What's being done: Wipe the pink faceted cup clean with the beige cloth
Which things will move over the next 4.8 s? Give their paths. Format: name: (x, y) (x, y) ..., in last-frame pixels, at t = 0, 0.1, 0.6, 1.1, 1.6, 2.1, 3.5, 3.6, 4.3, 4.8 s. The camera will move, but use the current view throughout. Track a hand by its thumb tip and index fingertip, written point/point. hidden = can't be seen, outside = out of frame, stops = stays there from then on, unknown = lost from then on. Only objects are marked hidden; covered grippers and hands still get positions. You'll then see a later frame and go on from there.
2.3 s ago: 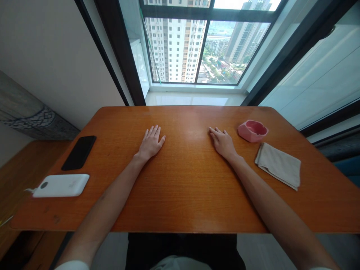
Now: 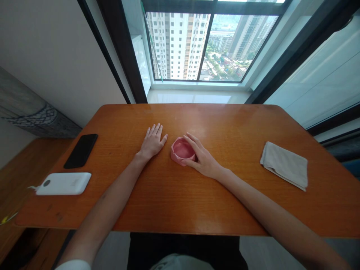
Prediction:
pink faceted cup: (183, 151) (183, 151) (184, 151) (184, 151) (184, 151) (184, 148) (183, 142) stops
beige cloth: (285, 164) (285, 164) (279, 161) (228, 193) (211, 198) (190, 187) (187, 180) (187, 180) (187, 180) (189, 209)
right hand: (181, 162)/(182, 137) (187, 154)/(187, 131) (271, 137)/(277, 133) (193, 174)/(195, 151) (177, 186)/(167, 169) (165, 166)/(155, 150) (209, 129)/(211, 123) (209, 129)/(211, 122) (200, 154)/(190, 149) (176, 257)/(169, 197)

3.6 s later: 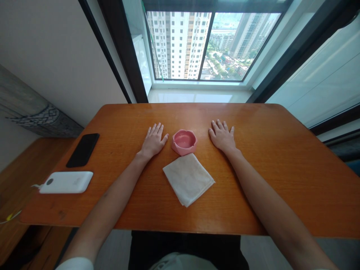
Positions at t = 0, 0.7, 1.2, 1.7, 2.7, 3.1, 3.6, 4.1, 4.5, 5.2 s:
beige cloth: (188, 179) (188, 179) (190, 208) (210, 175) (181, 142) (181, 147) (186, 139) (196, 135) (194, 136) (192, 141)
left hand: (167, 135)/(163, 125) (167, 135)/(162, 126) (167, 135)/(162, 126) (167, 135)/(162, 126) (165, 136)/(163, 126) (166, 136)/(162, 126) (178, 143)/(181, 126) (186, 156)/(190, 139) (184, 157)/(184, 132) (185, 166)/(185, 134)
right hand: (210, 129)/(212, 122) (201, 153)/(191, 148) (177, 255)/(170, 195) (203, 164)/(202, 174) (179, 152)/(174, 132) (178, 150)/(180, 149) (179, 139)/(184, 142) (192, 125)/(189, 135) (192, 129)/(186, 137) (193, 131)/(192, 137)

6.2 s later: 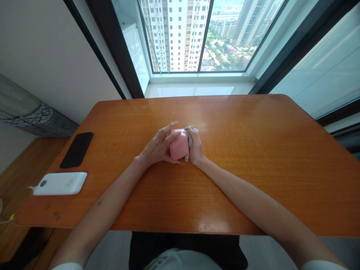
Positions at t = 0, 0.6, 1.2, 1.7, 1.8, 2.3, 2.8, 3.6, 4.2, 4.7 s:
left hand: (180, 165)/(180, 132) (180, 152)/(178, 130) (135, 114)/(150, 118) (115, 114)/(136, 115) (125, 112)/(141, 118) (123, 116)/(141, 120) (113, 119)/(128, 121) (129, 107)/(150, 105) (180, 161)/(180, 132) (183, 155)/(178, 126)

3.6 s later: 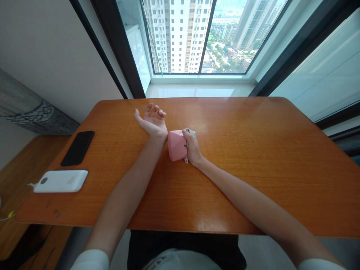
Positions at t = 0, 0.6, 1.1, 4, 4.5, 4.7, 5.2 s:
left hand: (131, 107)/(152, 105) (180, 161)/(181, 132) (183, 155)/(179, 126) (187, 159)/(181, 129) (184, 164)/(178, 126) (184, 159)/(181, 130) (182, 163)/(176, 125)
right hand: (183, 128)/(184, 140) (192, 122)/(189, 133) (189, 122)/(181, 134) unknown

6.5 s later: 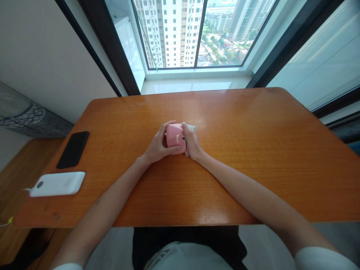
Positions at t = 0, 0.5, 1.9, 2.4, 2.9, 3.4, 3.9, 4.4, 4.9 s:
left hand: (182, 150)/(175, 122) (184, 155)/(178, 124) (184, 156)/(178, 125) (183, 162)/(176, 124) (179, 150)/(175, 123) (185, 154)/(177, 124) (186, 158)/(179, 124) (181, 145)/(176, 123) (186, 152)/(178, 123)
right hand: (184, 122)/(177, 133) (188, 119)/(181, 132) (186, 120)/(181, 132) (187, 119)/(180, 132) (181, 124)/(178, 136) (182, 124)/(177, 134) (189, 117)/(179, 131) (182, 123)/(178, 134) (187, 119)/(181, 131)

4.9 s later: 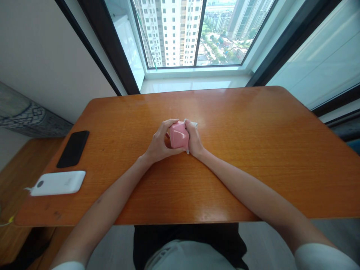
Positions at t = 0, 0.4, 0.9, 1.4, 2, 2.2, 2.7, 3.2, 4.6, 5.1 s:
beige cloth: (192, 127) (190, 132) (190, 130) (192, 128) (189, 132) (192, 128) (192, 143) (193, 144) (191, 136) (190, 136)
left hand: (186, 150)/(178, 122) (186, 155)/(176, 120) (182, 140)/(176, 123) (186, 152)/(178, 122) (179, 148)/(174, 120) (186, 157)/(176, 122) (181, 151)/(183, 128) (178, 150)/(182, 126) (184, 155)/(178, 120) (183, 155)/(174, 119)
right hand: (187, 117)/(180, 129) (188, 116)/(181, 130) (181, 122)/(178, 133) (184, 120)/(180, 131) (177, 128)/(178, 138) (182, 122)/(183, 131) (186, 116)/(181, 127) (185, 116)/(181, 127) (189, 114)/(183, 129) (187, 116)/(182, 130)

